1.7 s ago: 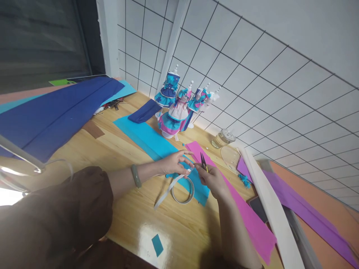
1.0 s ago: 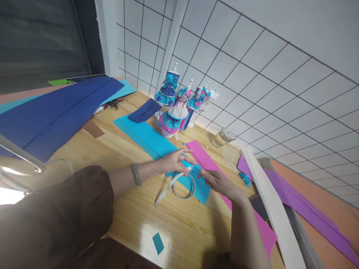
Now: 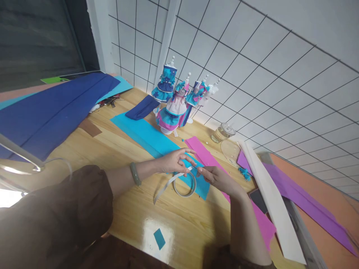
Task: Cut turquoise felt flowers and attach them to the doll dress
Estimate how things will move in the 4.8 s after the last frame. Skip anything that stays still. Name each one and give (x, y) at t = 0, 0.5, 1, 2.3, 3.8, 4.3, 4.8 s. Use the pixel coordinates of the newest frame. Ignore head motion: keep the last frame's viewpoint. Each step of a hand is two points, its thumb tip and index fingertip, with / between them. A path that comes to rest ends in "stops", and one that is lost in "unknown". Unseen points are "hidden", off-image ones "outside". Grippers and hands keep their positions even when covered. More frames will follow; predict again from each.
yellow and black thread snips: (197, 169) (198, 169) (198, 169) (195, 171) (202, 179) (205, 165) (194, 168)
roll of double-sided tape: (184, 182) (184, 184) (184, 184) (182, 188) (184, 193) (184, 209) (184, 209)
left hand: (192, 173)/(196, 155) (192, 173)/(196, 155) (189, 169)/(194, 153) (190, 173)/(196, 151) (186, 171)/(194, 154) (184, 161)/(189, 147) (183, 154)/(186, 145)
right hand: (200, 169)/(198, 180) (199, 169)/(198, 181) (199, 169)/(197, 179) (198, 173)/(199, 182) (196, 183)/(194, 189) (201, 167)/(202, 177) (193, 169)/(193, 169)

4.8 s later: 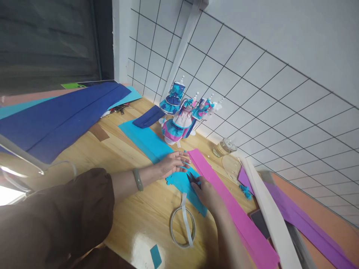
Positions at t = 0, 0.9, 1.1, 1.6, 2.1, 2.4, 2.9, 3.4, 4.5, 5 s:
yellow and black thread snips: (195, 181) (193, 192) stops
left hand: (186, 166)/(189, 157) (186, 174)/(193, 157) (186, 165)/(186, 151) (172, 146)/(172, 142) (172, 145)/(174, 142) (172, 145)/(174, 143) (172, 145)/(174, 141) (172, 145)/(174, 142) (173, 142)/(175, 142) (173, 142)/(174, 141)
right hand: (194, 182)/(194, 183) (195, 171)/(193, 175) (192, 170)/(191, 174) (181, 149)/(176, 150) (176, 143)/(174, 143) stops

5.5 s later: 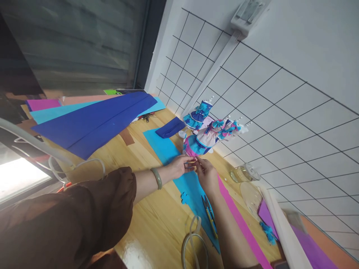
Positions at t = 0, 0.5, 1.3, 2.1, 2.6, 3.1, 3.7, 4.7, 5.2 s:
left hand: (194, 159)/(195, 157) (193, 158)/(195, 158) (192, 156)/(195, 157) (191, 158)/(194, 158) (195, 164)/(198, 164) (200, 172)/(203, 170) (202, 175)/(204, 173) stops
right hand: (198, 163)/(194, 155) (199, 165)/(196, 157) (199, 159)/(198, 156) (189, 198)/(187, 197) (189, 196)/(188, 197) (191, 194)/(189, 199) (190, 195)/(186, 197) (191, 195)/(189, 200) (190, 196)/(188, 200)

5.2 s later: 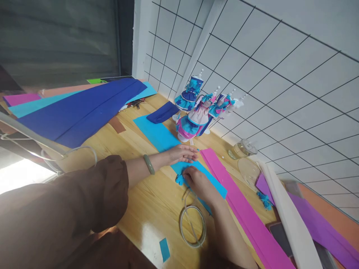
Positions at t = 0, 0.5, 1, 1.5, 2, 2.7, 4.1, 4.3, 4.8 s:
turquoise felt flower: (180, 179) (180, 179) (180, 179) (180, 179) (180, 179) (180, 179) (182, 174) (185, 173) (191, 170)
right hand: (185, 175)/(183, 179) (186, 174)/(183, 178) (184, 179)/(180, 182) (183, 180)/(179, 185) (182, 180)/(179, 185) (182, 181)/(178, 184) (187, 178)/(184, 182) (189, 176)/(186, 180) (194, 169)/(193, 174)

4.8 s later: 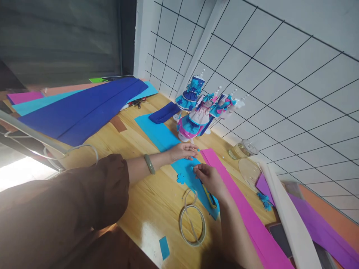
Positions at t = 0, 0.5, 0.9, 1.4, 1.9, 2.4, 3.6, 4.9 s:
turquoise felt flower: (191, 169) (201, 161) (199, 160) (199, 156) (199, 156) (200, 159) (208, 161) (198, 159)
left hand: (198, 155)/(200, 150) (201, 163)/(197, 165) (197, 159)/(195, 161) (197, 156)/(193, 157) (199, 158)/(195, 158) (201, 158)/(197, 161) (195, 174)/(190, 172) (199, 149)/(198, 162)
right hand: (194, 169)/(194, 173) (202, 161)/(200, 164) (205, 159)/(203, 162) (210, 160)/(209, 160) (213, 155)/(207, 153) (204, 162)/(206, 152) (207, 162)/(209, 154) (198, 165)/(202, 150)

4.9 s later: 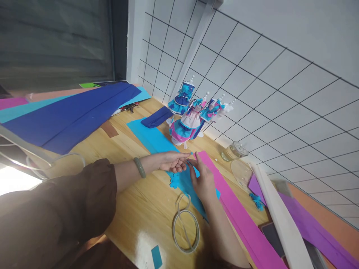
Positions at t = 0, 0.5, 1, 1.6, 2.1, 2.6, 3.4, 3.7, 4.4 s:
turquoise felt flower: (190, 163) (190, 160) (191, 161) (188, 156) (180, 143) (181, 141) (180, 140) (180, 140) (183, 139)
left hand: (191, 153)/(190, 165) (191, 163)/(189, 162) (192, 164)/(193, 160) (181, 144)/(181, 142) (179, 142)/(180, 139) (179, 142)/(180, 138) (177, 140)/(179, 139) (177, 139)/(179, 140) (181, 141)/(182, 140)
right hand: (191, 168)/(194, 153) (197, 166)/(204, 150) (193, 163)/(198, 154) (189, 157)/(192, 151) (181, 143)/(185, 136) (182, 142)/(186, 135) (182, 140)/(186, 134) (181, 139)/(187, 134) (185, 145)/(190, 140)

